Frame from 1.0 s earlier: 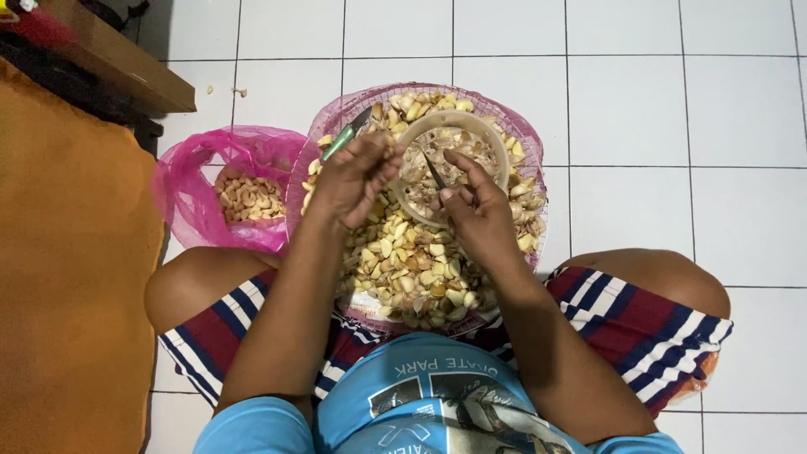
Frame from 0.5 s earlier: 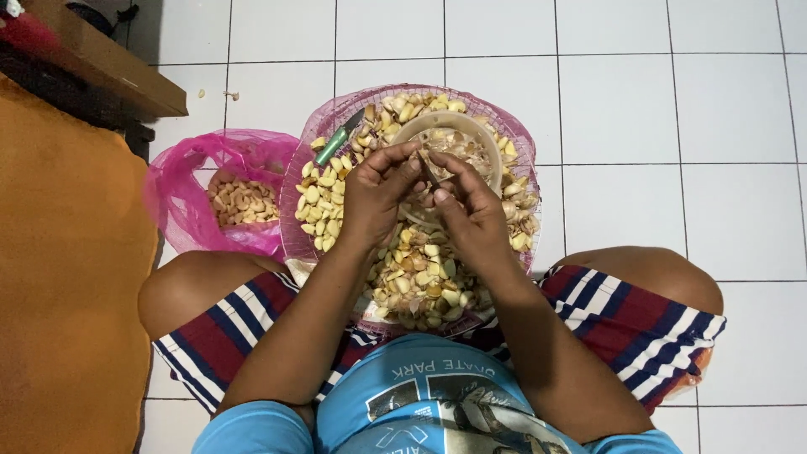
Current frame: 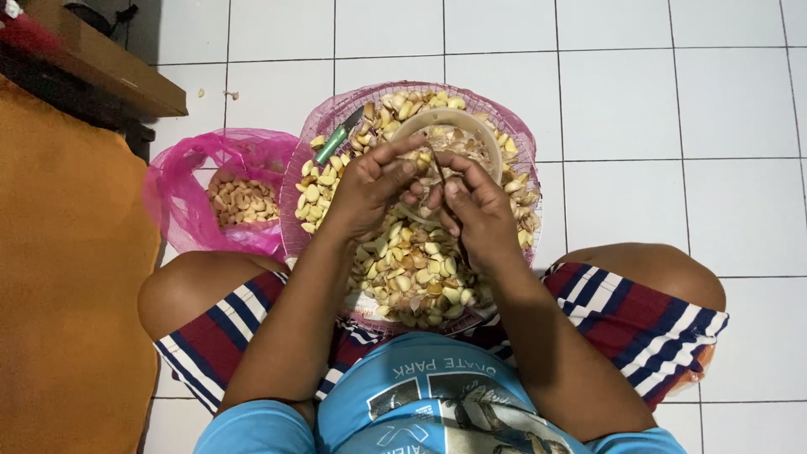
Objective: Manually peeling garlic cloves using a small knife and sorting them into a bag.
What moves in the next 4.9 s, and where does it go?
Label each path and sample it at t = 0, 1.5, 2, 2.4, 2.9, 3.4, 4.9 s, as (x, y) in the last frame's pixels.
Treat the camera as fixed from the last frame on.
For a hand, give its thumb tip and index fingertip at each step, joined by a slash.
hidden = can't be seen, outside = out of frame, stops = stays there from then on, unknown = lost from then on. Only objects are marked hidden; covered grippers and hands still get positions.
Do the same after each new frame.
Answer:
small dark-handled paring knife: (450, 204) (435, 197) (449, 202) (447, 203) (439, 199) (447, 209) (448, 204)
left hand: (413, 165)/(417, 140) (420, 182)/(398, 116) (407, 173)/(412, 153) (423, 179)/(423, 160) (420, 170)/(414, 150) (428, 174)/(420, 146) (424, 172)/(420, 156)
right hand: (453, 183)/(441, 157) (436, 190)/(437, 153) (450, 182)/(447, 162) (446, 179)/(442, 151) (439, 189)/(439, 162) (449, 185)/(437, 165) (449, 180)/(446, 155)

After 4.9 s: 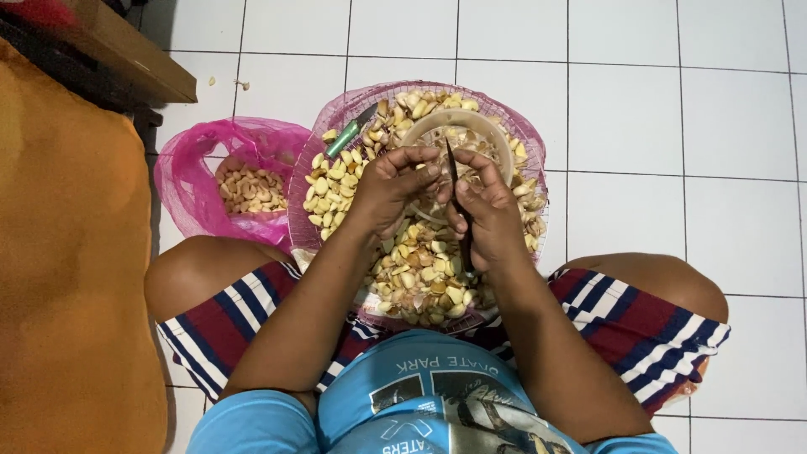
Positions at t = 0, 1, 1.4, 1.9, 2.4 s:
garlic clove: (431, 165) (432, 164) (426, 157) (411, 155) (329, 137)
left hand: (436, 171)/(432, 155) (429, 167)/(430, 150) (424, 163)/(425, 149) (407, 153)/(415, 131) (343, 164)/(346, 161)

